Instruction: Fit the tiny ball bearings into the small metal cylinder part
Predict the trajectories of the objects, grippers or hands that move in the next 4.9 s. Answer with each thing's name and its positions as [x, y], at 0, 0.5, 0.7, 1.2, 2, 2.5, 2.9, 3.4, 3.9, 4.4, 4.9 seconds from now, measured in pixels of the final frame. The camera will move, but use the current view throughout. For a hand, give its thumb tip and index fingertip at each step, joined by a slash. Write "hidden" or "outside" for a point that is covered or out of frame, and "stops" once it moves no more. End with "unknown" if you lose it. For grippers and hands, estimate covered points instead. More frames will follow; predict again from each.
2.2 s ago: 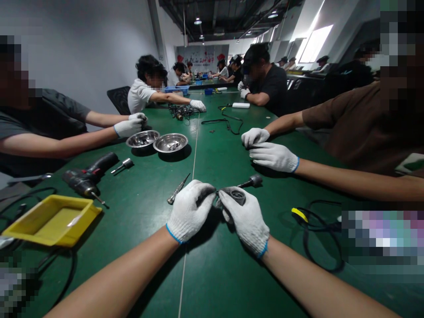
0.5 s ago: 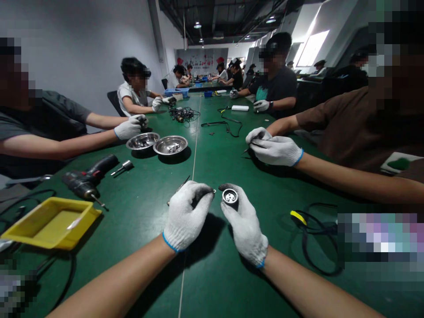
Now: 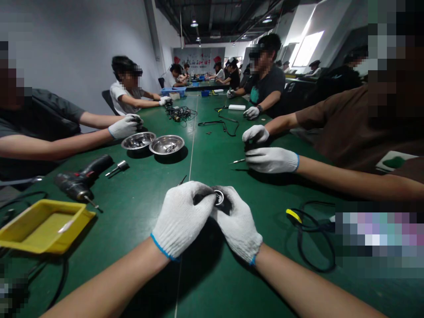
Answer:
dark metal cylinder part with shaft: [221, 199] [220, 200] [220, 201] [219, 203] [221, 200] [218, 201] [219, 200] [217, 203] [218, 202] [230, 198] [231, 198]
left hand: [210, 196]/[216, 197] [211, 196]/[216, 200] [211, 197]/[216, 200] [210, 198]/[213, 205] [215, 204]/[217, 200] [216, 206]/[216, 201] [215, 202]/[216, 200] [210, 199]/[212, 201] [207, 193]/[211, 195] stops
right hand: [208, 205]/[209, 194] [209, 206]/[207, 194] [209, 207]/[207, 195] [210, 209]/[205, 199] [210, 208]/[206, 196] [209, 208]/[204, 197] [209, 207]/[204, 195] [209, 208]/[201, 198] [209, 205]/[206, 198] [211, 191]/[213, 193] [212, 191]/[218, 200]

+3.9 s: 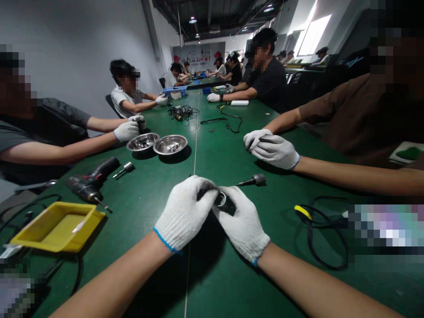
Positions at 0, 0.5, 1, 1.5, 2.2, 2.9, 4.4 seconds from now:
dark metal cylinder part with shaft: [223, 200] [235, 196] [236, 195] [235, 196] [235, 197] [231, 202] [229, 207]
left hand: [212, 191]/[216, 193] [214, 189]/[216, 193] [212, 191]/[216, 191] [213, 195]/[218, 197] [214, 196]/[217, 198] [222, 199]/[227, 199] [220, 212]/[220, 213]
right hand: [214, 203]/[211, 196] [216, 189]/[218, 191] [216, 189]/[223, 198] [215, 190]/[223, 201] [215, 190]/[224, 201] [217, 208]/[217, 204] [213, 215]/[212, 208]

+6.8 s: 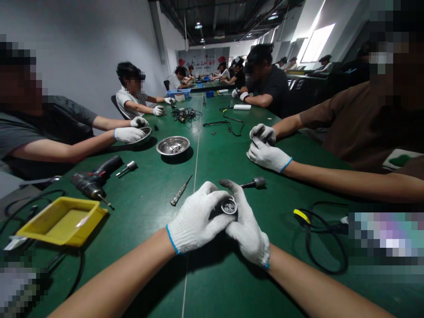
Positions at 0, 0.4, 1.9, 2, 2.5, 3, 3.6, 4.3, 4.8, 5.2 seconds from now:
dark metal cylinder part with shaft: [227, 207] [209, 189] [152, 170] [152, 170] [153, 165] [151, 171] stops
left hand: [229, 215]/[233, 203] [213, 188]/[210, 185] [154, 170]/[149, 168] [154, 170]/[150, 168] [158, 170]/[156, 160] [249, 188]/[245, 185] [243, 190]/[244, 194] [225, 140]/[217, 137] [225, 143]/[214, 138] [219, 161]/[212, 158]
right hand: [226, 227]/[220, 184] [218, 217]/[222, 182] [231, 189]/[232, 184] [230, 190]/[231, 185] [248, 186]/[244, 184] [267, 185]/[261, 181] [245, 177]/[243, 183] [243, 180]/[240, 200] [241, 181]/[239, 194] [240, 175]/[237, 187]

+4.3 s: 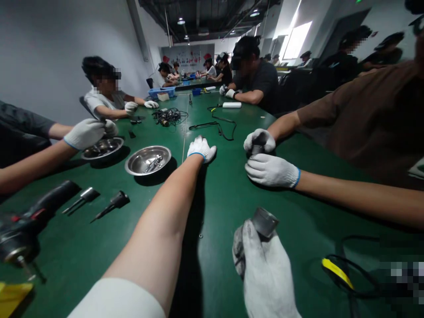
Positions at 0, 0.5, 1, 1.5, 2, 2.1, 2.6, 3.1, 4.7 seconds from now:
dark metal cylinder part with shaft: [264, 224] [263, 222] [260, 221] [263, 227] [260, 228] [260, 228] [254, 241] [240, 240] [244, 243]
left hand: [216, 146]/[206, 142] [215, 149]/[202, 143] [209, 175]/[201, 169] [186, 219]/[204, 201] [180, 233]/[203, 211] [181, 226]/[197, 206] [196, 224]/[197, 221] [194, 221]/[198, 221] [210, 241]/[212, 241]
right hand: [243, 216]/[240, 238] [241, 217]/[238, 230] [239, 210]/[235, 221] [239, 211]/[236, 222] [237, 211]/[237, 222] [236, 213]/[237, 224] [226, 224]/[233, 235] [218, 227]/[221, 229] [218, 228]/[225, 235]

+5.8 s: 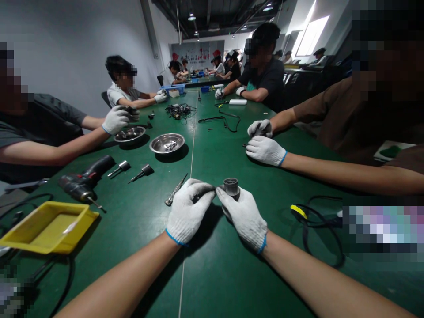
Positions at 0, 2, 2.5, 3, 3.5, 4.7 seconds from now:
dark metal cylinder part with shaft: [231, 187] hidden [227, 195] [226, 199] stops
left hand: [212, 191]/[215, 192] [203, 186]/[207, 188] [217, 192]/[222, 194] [223, 199]/[227, 202] [222, 201]/[224, 206] [219, 205]/[219, 211]

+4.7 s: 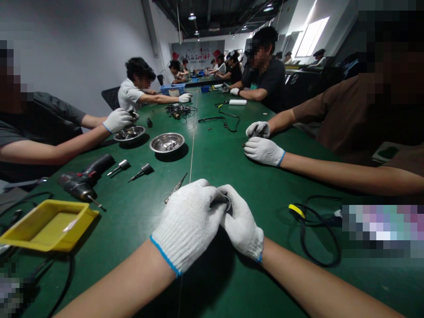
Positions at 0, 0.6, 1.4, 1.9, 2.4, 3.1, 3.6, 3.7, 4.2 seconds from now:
dark metal cylinder part with shaft: [225, 201] [224, 199] [234, 188] [235, 191] [233, 191] [234, 191] [233, 190] [233, 191] [229, 194]
left hand: [218, 204]/[218, 210] [217, 199]/[216, 202] [205, 194]/[204, 195] [206, 191]/[209, 192] [210, 191]/[211, 192] [209, 192]/[212, 193] [210, 192]/[212, 194] [210, 192]/[212, 193] [205, 187]/[210, 189]
right hand: [210, 208]/[213, 205] [209, 206]/[214, 204] [225, 192]/[228, 182] [216, 187]/[227, 187] [213, 187]/[222, 190] [212, 186]/[222, 190] [211, 187]/[222, 190] [212, 186]/[222, 191] [216, 193]/[219, 192]

